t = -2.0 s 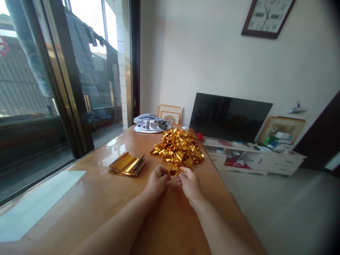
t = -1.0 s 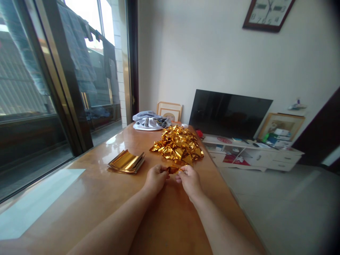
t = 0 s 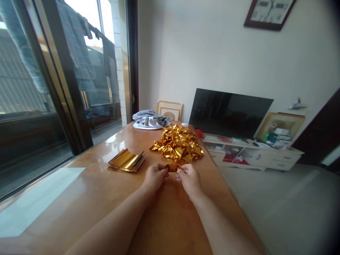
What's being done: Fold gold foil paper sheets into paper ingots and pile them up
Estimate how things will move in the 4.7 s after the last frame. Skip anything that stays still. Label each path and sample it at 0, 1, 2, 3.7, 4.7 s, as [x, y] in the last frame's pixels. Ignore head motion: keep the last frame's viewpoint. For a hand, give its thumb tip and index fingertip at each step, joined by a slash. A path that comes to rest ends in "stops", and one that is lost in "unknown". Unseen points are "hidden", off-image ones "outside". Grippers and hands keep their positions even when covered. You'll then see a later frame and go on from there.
folded gold paper ingot: [172, 168] [174, 168] [176, 168] [160, 148] [159, 140]
left hand: [168, 170]/[167, 170] [173, 175]/[173, 169] [174, 177]/[171, 160] [163, 154]/[160, 146] [162, 135]/[161, 135]
right hand: [178, 169]/[180, 168] [179, 170]/[178, 172] [183, 169]/[183, 172] [177, 170]/[176, 175] [177, 171]/[176, 176]

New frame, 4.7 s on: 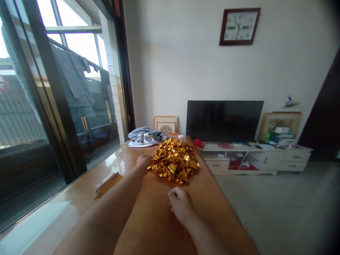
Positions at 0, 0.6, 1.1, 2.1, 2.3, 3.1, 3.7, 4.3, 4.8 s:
white-backed gold foil sheet: [108, 183] [108, 183] [107, 192] [109, 186] [120, 191] [154, 209] [158, 206] [155, 205] [156, 201]
left hand: [154, 153]/[154, 153] [132, 165]/[131, 165] [124, 189]/[118, 196] [114, 186]/[114, 187] unknown
right hand: [171, 193]/[170, 199] [171, 194]/[171, 200] [172, 194]/[172, 201] [172, 194]/[171, 200] [171, 192]/[172, 199] [171, 202]/[171, 185] [172, 203]/[171, 203] [176, 215]/[174, 215] [175, 211]/[179, 218]

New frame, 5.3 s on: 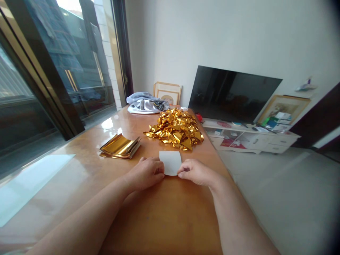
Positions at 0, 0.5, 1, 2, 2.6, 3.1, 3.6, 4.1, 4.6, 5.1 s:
left hand: [162, 176]/[162, 177] [162, 173]/[160, 176] [161, 171]/[156, 175] [161, 172]/[157, 175] [162, 171]/[158, 174] [167, 174]/[177, 175] stops
right hand: [181, 176]/[179, 178] [180, 179]/[179, 177] [182, 174]/[183, 175] [182, 174]/[183, 175] [181, 174]/[183, 175] [182, 174]/[184, 173] [186, 170]/[189, 170] [182, 170]/[179, 173] [182, 182]/[176, 177] [188, 183]/[181, 173]

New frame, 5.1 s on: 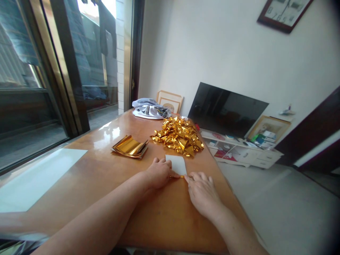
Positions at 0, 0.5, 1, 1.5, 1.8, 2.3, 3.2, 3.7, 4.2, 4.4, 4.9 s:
left hand: [174, 176]/[180, 178] [174, 176]/[181, 178] [169, 173]/[174, 175] [166, 174]/[172, 173] [165, 175]/[171, 173] [165, 173]/[171, 173] [170, 175]/[171, 173] [167, 174]/[170, 173] stops
right hand: [192, 185]/[185, 176] [190, 181]/[182, 173] [187, 185]/[181, 181] [184, 188]/[176, 176] [184, 189]/[172, 175] [183, 191]/[169, 175] [183, 188]/[174, 174] [191, 187]/[181, 177] [200, 180]/[193, 179] [195, 172]/[193, 176] [188, 176]/[187, 178]

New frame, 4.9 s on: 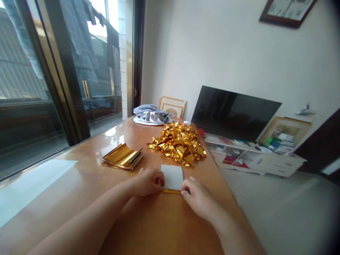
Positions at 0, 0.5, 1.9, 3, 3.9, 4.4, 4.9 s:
white-backed gold foil sheet: [172, 178] [172, 169] [166, 162] [174, 174] [173, 178] stops
left hand: [161, 188]/[163, 186] [171, 168]/[164, 175] [172, 175]/[166, 181] [167, 187]/[165, 188] [162, 186]/[164, 188] stops
right hand: [186, 191]/[185, 193] [184, 179]/[184, 182] [182, 181]/[181, 178] [182, 191]/[180, 190] [181, 190]/[181, 192] [182, 189]/[181, 189] [183, 189]/[182, 187]

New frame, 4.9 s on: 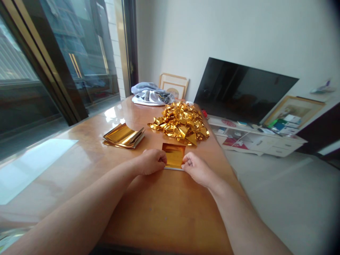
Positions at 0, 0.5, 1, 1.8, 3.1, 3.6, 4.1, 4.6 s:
left hand: [162, 165]/[165, 166] [162, 165]/[166, 165] [163, 163]/[172, 165] [170, 171]/[176, 172] [166, 167]/[171, 170] [159, 166]/[164, 167] [159, 165]/[165, 166] [163, 165]/[165, 166]
right hand: [184, 166]/[183, 164] [183, 166]/[184, 163] [183, 167]/[184, 164] [189, 170]/[183, 167] [183, 177]/[176, 173] [180, 179]/[173, 169] [178, 182]/[164, 168] [180, 181]/[169, 165]

